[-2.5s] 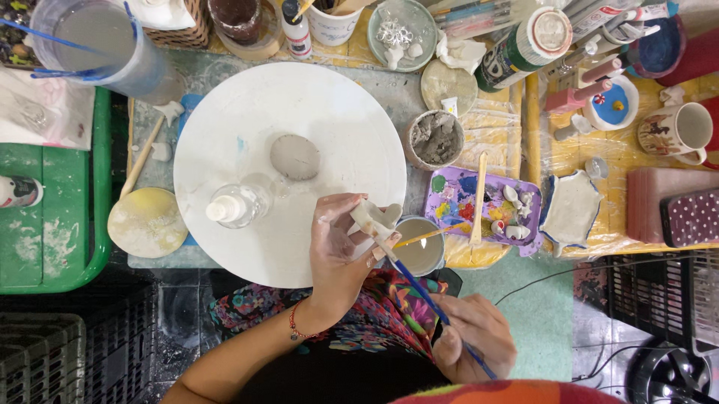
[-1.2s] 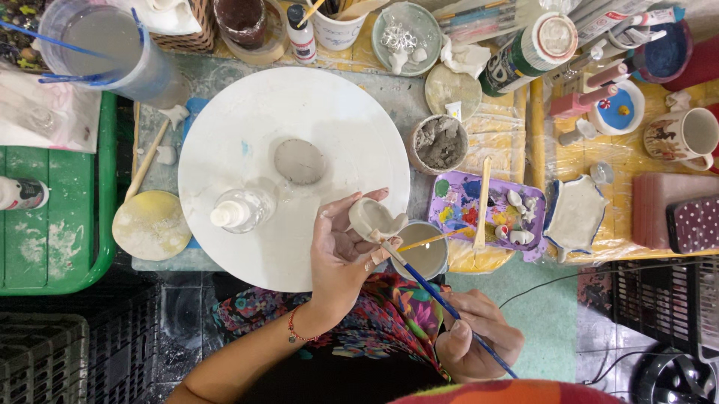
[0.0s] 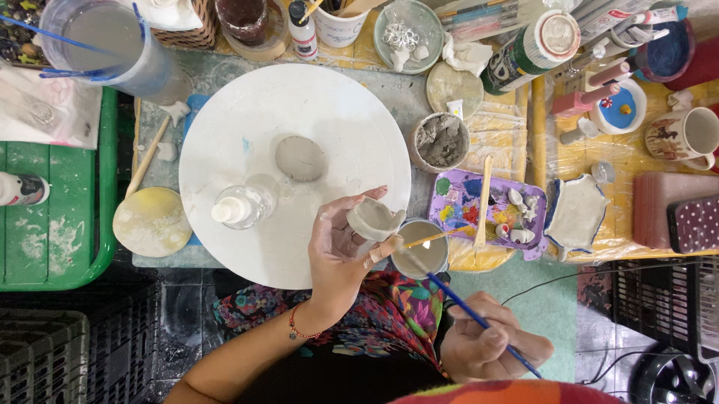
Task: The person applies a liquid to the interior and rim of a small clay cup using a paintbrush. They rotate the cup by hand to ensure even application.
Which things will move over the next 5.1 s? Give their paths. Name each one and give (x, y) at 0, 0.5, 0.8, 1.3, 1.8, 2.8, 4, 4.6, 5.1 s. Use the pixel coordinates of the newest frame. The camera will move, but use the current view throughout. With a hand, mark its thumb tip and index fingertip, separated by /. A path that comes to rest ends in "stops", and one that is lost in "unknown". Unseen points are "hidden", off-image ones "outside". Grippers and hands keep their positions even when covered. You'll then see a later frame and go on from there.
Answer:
blue-handled paintbrush: (467, 311) (459, 308) (428, 312) (437, 312) (444, 301) (448, 311) (437, 316) (462, 313) (463, 310)
left hand: (395, 246)/(364, 201) (395, 243)/(362, 200) (400, 245)/(366, 206) (395, 244)/(367, 191) (402, 244)/(359, 186) (396, 243)/(355, 188) (401, 249)/(363, 194) (396, 251)/(369, 188) (395, 244)/(363, 184)
right hand: (501, 332)/(508, 319) (486, 329)/(469, 307) (438, 336)/(456, 320) (451, 333)/(456, 327) (472, 327)/(485, 310) (490, 347)/(477, 334) (463, 335)/(454, 341) (497, 341)/(510, 328) (498, 336)/(496, 331)

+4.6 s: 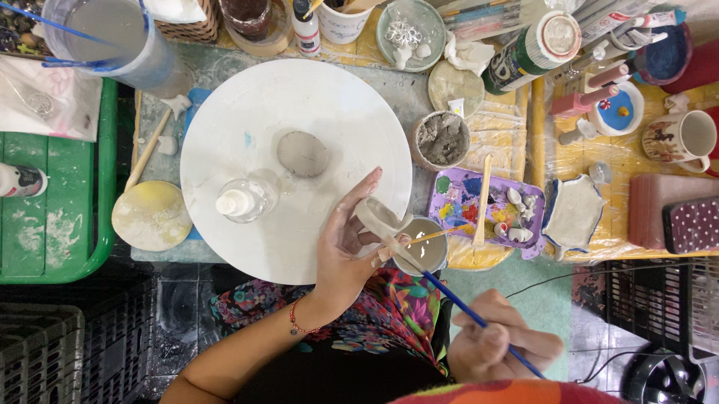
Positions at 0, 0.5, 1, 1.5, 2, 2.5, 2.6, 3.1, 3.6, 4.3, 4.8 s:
blue-handled paintbrush: (465, 309) (466, 305) (466, 302) (497, 288) (484, 290) (462, 282) (462, 283) (455, 282) (476, 296) (479, 264) (483, 264)
left hand: (400, 246)/(374, 183) (398, 239)/(367, 179) (398, 242)/(370, 180) (394, 249)/(374, 180) (395, 255)/(383, 182) (366, 229)/(383, 179) (366, 228)/(383, 177) (356, 219)/(379, 174) (351, 217)/(380, 173) (357, 216)/(384, 184) (358, 217)/(381, 182)
right hand: (500, 336)/(513, 323) (501, 331)/(499, 326) (490, 315)/(505, 310) (525, 305)/(529, 306) (522, 306)/(519, 297) (490, 295)/(500, 281) (490, 297)/(500, 281) (479, 301)/(491, 283) (510, 309)/(520, 300) (517, 279)/(510, 278) (518, 275)/(515, 274)

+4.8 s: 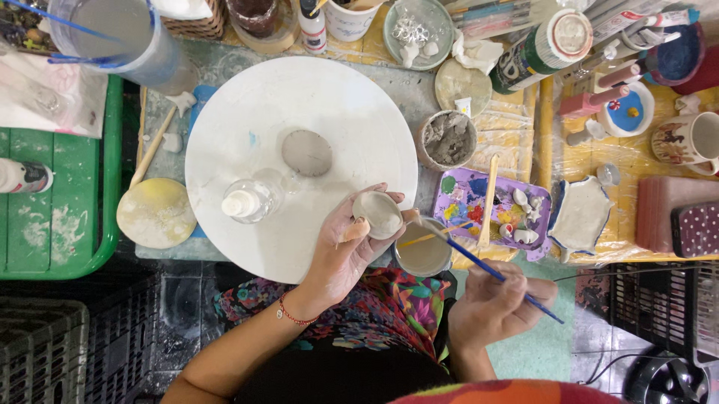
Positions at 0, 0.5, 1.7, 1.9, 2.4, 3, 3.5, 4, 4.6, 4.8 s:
blue-handled paintbrush: (486, 268) (452, 264) (472, 299) (482, 299) (494, 303) (514, 301) (520, 274) (497, 283) (478, 279) (482, 272)
left hand: (362, 221)/(385, 185) (360, 219)/(389, 189) (375, 235)/(384, 184) (381, 235)/(387, 186) (383, 240)/(388, 184) (385, 241)/(380, 193) (383, 241)/(382, 194) (377, 238)/(379, 191) stops
right hand: (522, 280)/(518, 278) (481, 282)/(487, 272) (497, 323)/(490, 303) (504, 317)/(517, 304) (518, 326)/(524, 306) (538, 298)/(532, 298) (565, 284)/(555, 277) (540, 290)/(532, 284) (520, 294)/(512, 289) (520, 287)/(512, 282)

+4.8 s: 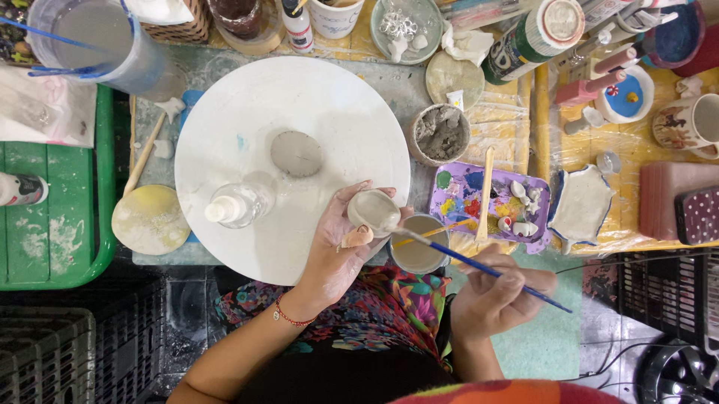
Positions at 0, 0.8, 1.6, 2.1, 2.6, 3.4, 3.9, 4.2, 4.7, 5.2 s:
small gray clay cup: (373, 212) (381, 216) (391, 226) (401, 233) (413, 250) (410, 248) (409, 250) (408, 248) (403, 234) (394, 227)
blue-handled paintbrush: (480, 267) (528, 291) (533, 273) (545, 255) (512, 232) (534, 262) (527, 272) (562, 286) (499, 275) (487, 292)
left hand: (366, 234)/(370, 184) (387, 247)/(377, 184) (403, 261)/(389, 200) (408, 270)/(401, 212) (411, 284)/(411, 226) (415, 281)/(417, 231) (417, 279)/(423, 240) (416, 278)/(420, 241) (408, 269)/(401, 211) (401, 261)/(391, 202)
right hand: (518, 281)/(512, 276) (571, 300)/(568, 282) (555, 273)/(545, 265) (587, 247)/(577, 246) (563, 205)/(548, 219) (570, 256)/(559, 252) (555, 271)/(542, 263) (593, 282)/(577, 279) (512, 268)/(505, 268) (505, 308)/(497, 289)

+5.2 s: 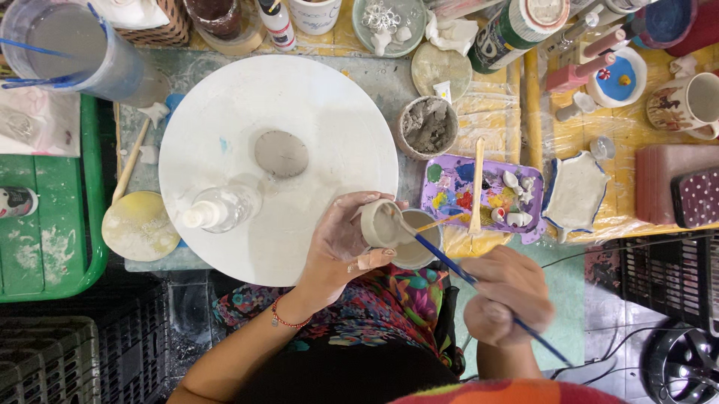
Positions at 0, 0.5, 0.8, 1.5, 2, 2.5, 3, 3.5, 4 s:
small gray clay cup: (383, 224) (394, 233) (391, 235) (379, 225) (376, 230) (366, 246) stops
blue-handled paintbrush: (477, 286) (485, 260) (499, 220) (464, 294) (476, 239) (484, 246) (472, 298) (418, 310) (422, 303)
left hand: (390, 258)/(379, 198) (401, 268)/(392, 220) (399, 274)/(389, 218) (388, 263)/(372, 201) (349, 242)/(387, 198) (333, 218)/(400, 246) (354, 221)/(397, 239) (341, 209)/(390, 240) (346, 212)/(388, 247)
right hand: (496, 302)/(488, 283) (516, 249)/(503, 246) (533, 194)/(519, 210) (469, 294)/(461, 288) (528, 236)/(501, 228) (523, 245)/(501, 233) (486, 306)/(492, 289) (433, 325)/(448, 318) (435, 330)/(450, 323)

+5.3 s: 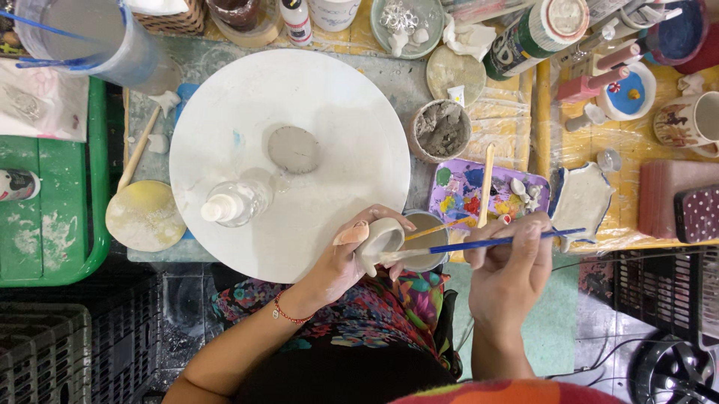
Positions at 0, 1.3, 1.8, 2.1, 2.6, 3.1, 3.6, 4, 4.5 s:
small gray clay cup: (381, 242) (382, 243) (384, 243) (385, 238) (393, 230) (391, 224) (392, 220) (386, 216) (379, 210)
blue-handled paintbrush: (480, 244) (521, 284) (511, 264) (517, 283) (513, 290) (521, 307) (505, 298) (507, 299) (486, 277)
left hand: (363, 225)/(406, 231) (353, 217)/(406, 235) (363, 219)/(409, 236) (365, 217)/(409, 226) (371, 223)/(411, 204) (370, 219)/(404, 200) (367, 214)/(402, 191) (360, 204)/(404, 191) (345, 200)/(391, 191)
right hand: (537, 231)/(510, 240) (577, 294)/(552, 280) (547, 274)/(535, 247) (549, 299)/(546, 268) (547, 315)/(545, 288) (568, 316)/(547, 304) (529, 327)/(541, 297) (569, 307)/(544, 297) (534, 292)/(518, 276)

